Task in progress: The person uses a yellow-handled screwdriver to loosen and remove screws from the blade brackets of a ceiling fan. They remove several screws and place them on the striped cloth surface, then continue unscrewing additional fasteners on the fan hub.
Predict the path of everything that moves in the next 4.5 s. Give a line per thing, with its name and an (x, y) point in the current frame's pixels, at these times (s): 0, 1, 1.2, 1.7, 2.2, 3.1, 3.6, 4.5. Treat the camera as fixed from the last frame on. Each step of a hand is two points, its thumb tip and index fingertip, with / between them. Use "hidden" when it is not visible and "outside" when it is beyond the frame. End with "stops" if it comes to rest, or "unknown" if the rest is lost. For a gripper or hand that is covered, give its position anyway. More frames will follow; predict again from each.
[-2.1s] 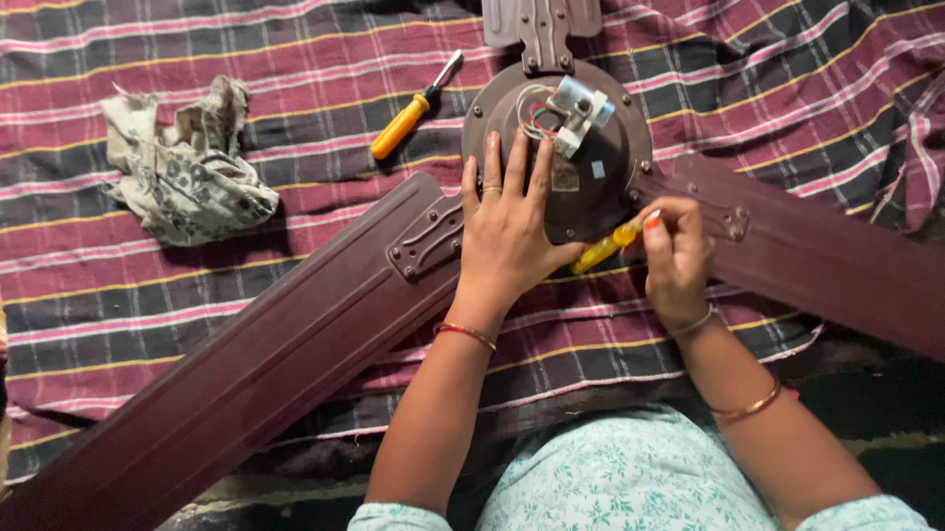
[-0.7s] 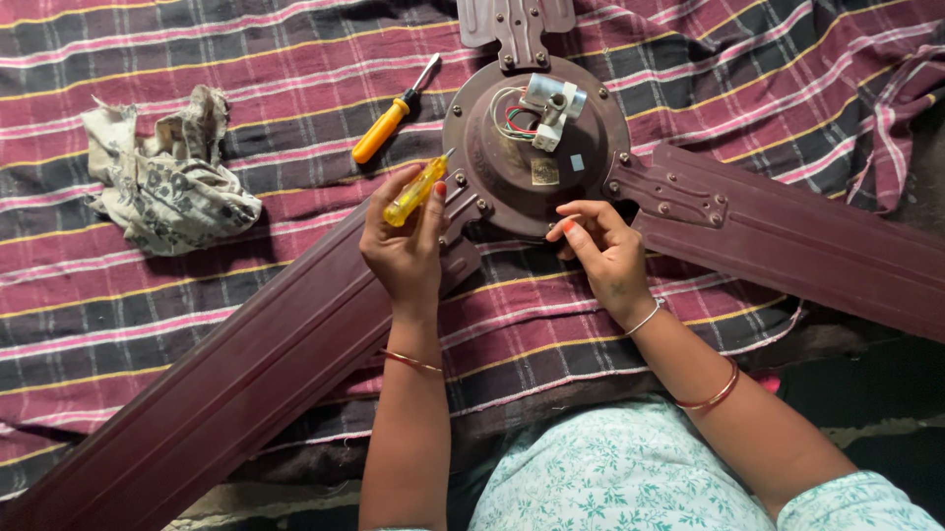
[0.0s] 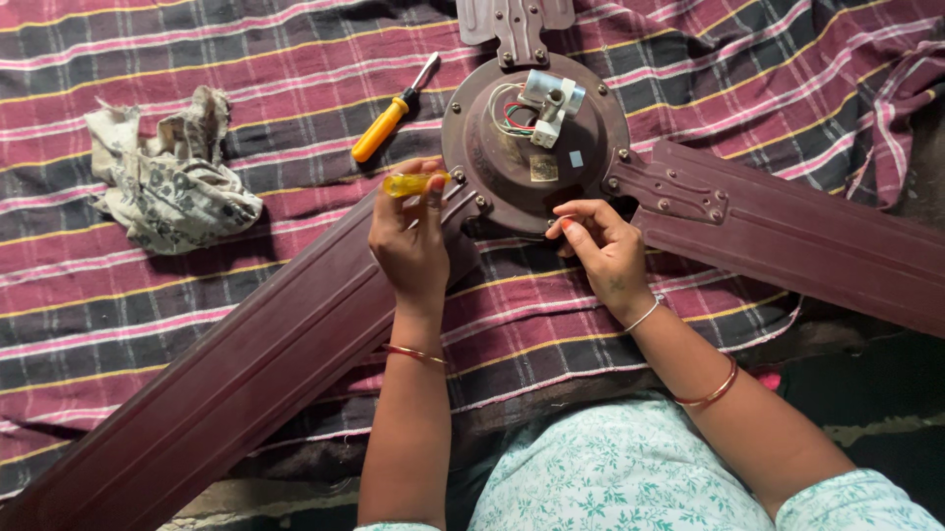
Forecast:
small translucent yellow screwdriver: (418, 183) (429, 152) (435, 139) (446, 146) (444, 138) (452, 130) (461, 125) (270, 62)
left hand: (440, 177)/(427, 161) (453, 162)/(439, 146) (454, 155)/(451, 137) (450, 151)/(452, 139) (453, 166)/(450, 149) (453, 170)/(452, 152) (429, 153)/(426, 139) (397, 152)/(365, 118)
right hand: (567, 222)/(559, 211) (566, 226)/(558, 215) (565, 218)/(556, 208) (461, 151)/(412, 108) (455, 135)/(417, 98) (432, 141)/(439, 90) (438, 132)/(470, 84) (482, 193)/(488, 135)

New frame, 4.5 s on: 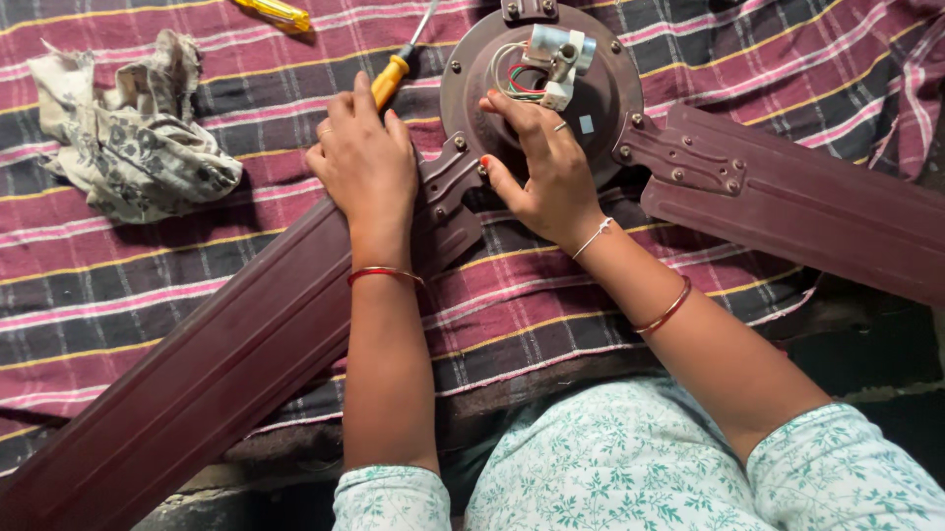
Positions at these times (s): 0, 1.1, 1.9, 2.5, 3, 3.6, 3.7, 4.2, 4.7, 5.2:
large screwdriver with opaque orange-yellow handle: (391, 74) (438, 117) (516, 54) (503, 52) (489, 55) (454, 67) (443, 51) (449, 63) (457, 63) (459, 46)
left hand: (394, 116)/(359, 78) (451, 135)/(464, 99) (427, 114)/(426, 106) (436, 120)/(435, 112) (463, 143)/(452, 121) (466, 147)/(457, 138) (464, 147)/(457, 136) (460, 146)/(459, 126) (457, 152)/(455, 129) (455, 129)/(446, 121)
right hand: (487, 160)/(495, 94) (478, 150)/(482, 73) (496, 91)/(502, 64) (473, 96)/(498, 73) (459, 98)/(495, 68) (429, 110)/(467, 71) (434, 105)/(455, 56) (443, 113)/(433, 79) (433, 109)/(452, 70) (423, 99)/(456, 78)

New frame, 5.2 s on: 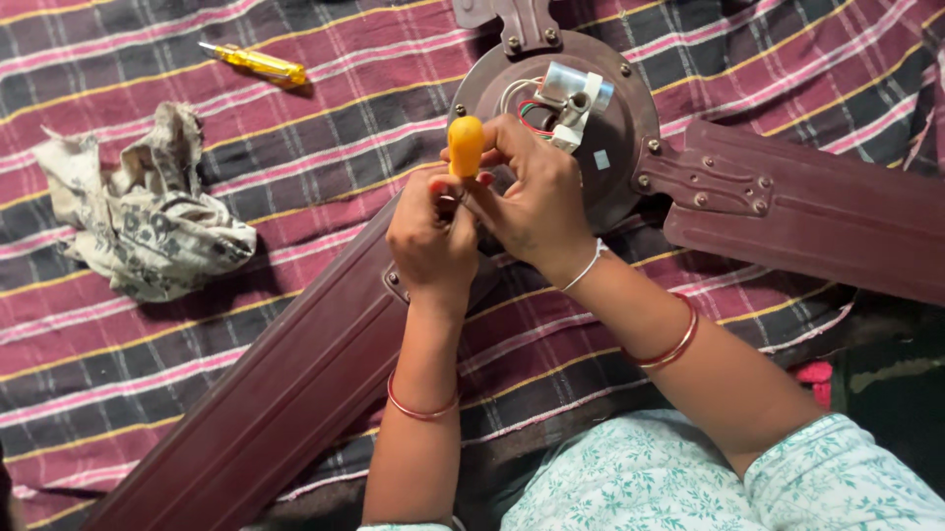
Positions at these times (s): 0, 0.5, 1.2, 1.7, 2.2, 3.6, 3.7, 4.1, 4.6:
large screwdriver with opaque orange-yellow handle: (465, 153) (452, 164) (465, 199) (467, 172) (437, 170) (436, 170) (436, 171) (436, 173) (440, 146)
left hand: (468, 188)/(459, 182) (471, 185)/(461, 177) (463, 209)/(460, 179) (472, 205)/(467, 195) (461, 200)/(454, 191) stops
right hand: (437, 178)/(465, 151) (456, 200)/(441, 114) (477, 209)/(467, 160) (453, 184)/(466, 141) (432, 204)/(393, 140) (434, 202)/(386, 144) (434, 202)/(387, 142) (438, 195)/(408, 151) (413, 173)/(443, 130)

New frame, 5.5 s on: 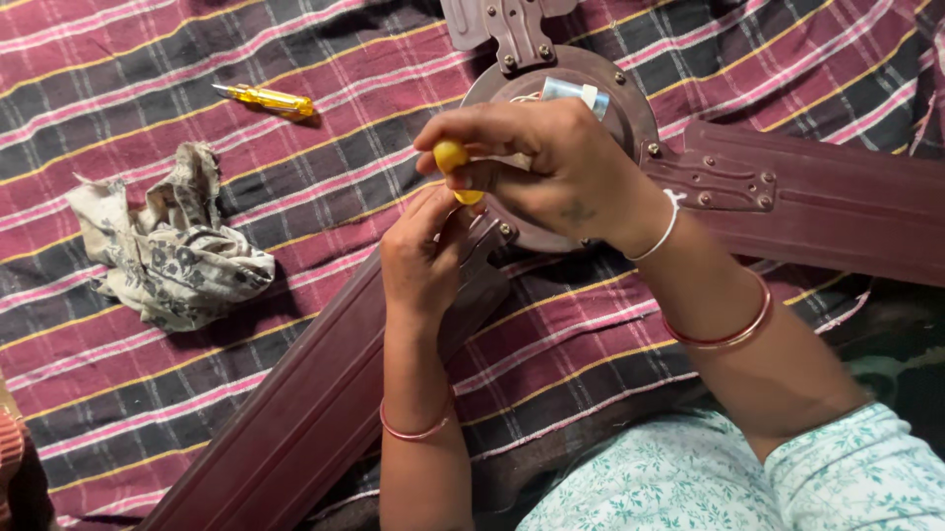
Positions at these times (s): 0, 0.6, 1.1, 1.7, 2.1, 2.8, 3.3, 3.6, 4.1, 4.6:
large screwdriver with opaque orange-yellow handle: (459, 173) (455, 166) (464, 174) (447, 170) (454, 179) (447, 165) (441, 163) (450, 148) (474, 156) hidden
left hand: (471, 206)/(472, 187) (471, 206)/(448, 175) (469, 207)/(461, 188) (466, 203)/(456, 189) (463, 205)/(462, 189) (470, 201)/(449, 177) (462, 186)/(435, 161) (462, 180)/(456, 151) (474, 195)/(470, 170) (477, 192)/(445, 150)
right hand: (459, 177)/(422, 132) (463, 173)/(440, 124) (447, 189)/(482, 143) (439, 197)/(428, 137) (437, 207)/(394, 144) (454, 178)/(430, 139) (466, 177)/(439, 133) (440, 167)/(445, 124) (463, 183)/(420, 192) (449, 191)/(428, 186)

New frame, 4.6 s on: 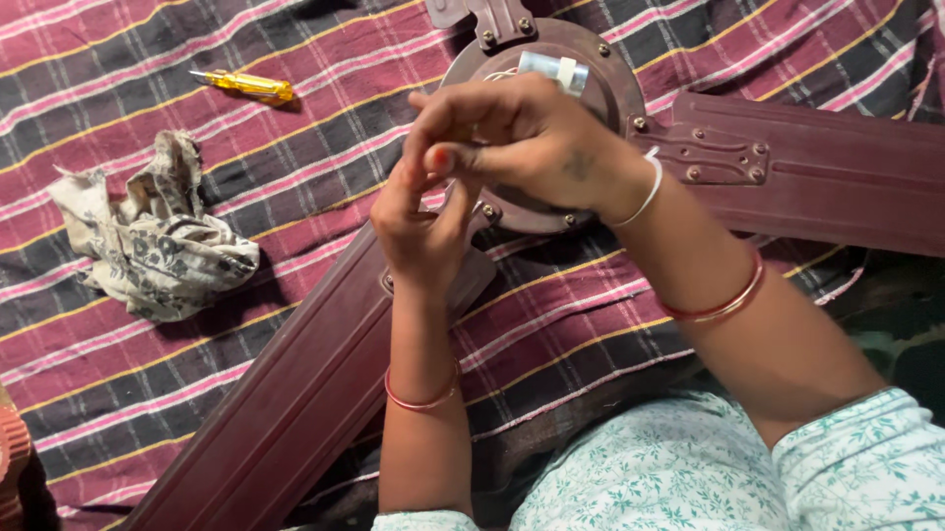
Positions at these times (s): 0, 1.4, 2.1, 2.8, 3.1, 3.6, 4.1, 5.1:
large screwdriver with opaque orange-yellow handle: hidden (451, 160) (434, 147) (431, 141) (436, 140) (428, 144) (445, 114) (421, 127)
left hand: (469, 168)/(434, 123) (468, 166)/(443, 143) (451, 182)/(438, 164) (455, 180)/(440, 152) (456, 183)/(447, 158) (455, 183)/(441, 162) (465, 177)/(458, 165) (460, 183)/(454, 165)
right hand: (436, 167)/(414, 163) (348, 118)/(324, 144) (354, 123)/(411, 163) (363, 70)/(420, 150) (414, 50)/(433, 153) (345, 123)/(409, 176) (422, 24)/(440, 124) (344, 98)/(417, 148)

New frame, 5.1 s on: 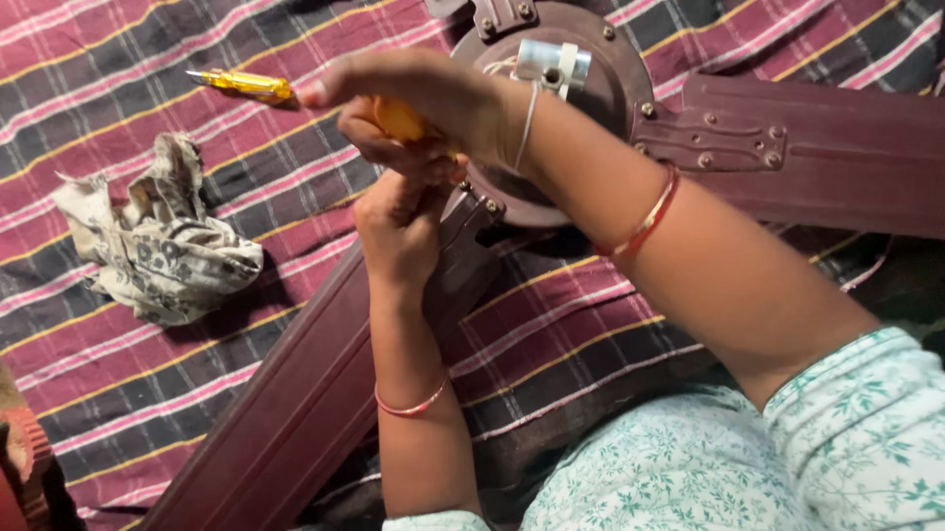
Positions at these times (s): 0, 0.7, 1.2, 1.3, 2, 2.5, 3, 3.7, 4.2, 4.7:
large screwdriver with opaque orange-yellow handle: (406, 122) (421, 131) (418, 103) (410, 105) (408, 138) (416, 134) (436, 157) (450, 151) hidden hidden
left hand: (452, 177)/(445, 160) (439, 180)/(442, 148) (441, 183)/(441, 163) (442, 176)/(438, 157) (451, 175)/(439, 172) (449, 172)/(442, 150) (459, 161)/(449, 146) (452, 155)/(447, 134) (469, 155)/(436, 132) (470, 157)/(434, 128)
right hand: (322, 97)/(400, 145) (357, 57)/(379, 119) (363, 71)/(425, 129) (357, 56)/(408, 116) (398, 71)/(409, 144) (375, 57)/(398, 143) (354, 61)/(370, 100) (332, 64)/(359, 112) (350, 55)/(387, 121) (308, 117)/(351, 145)

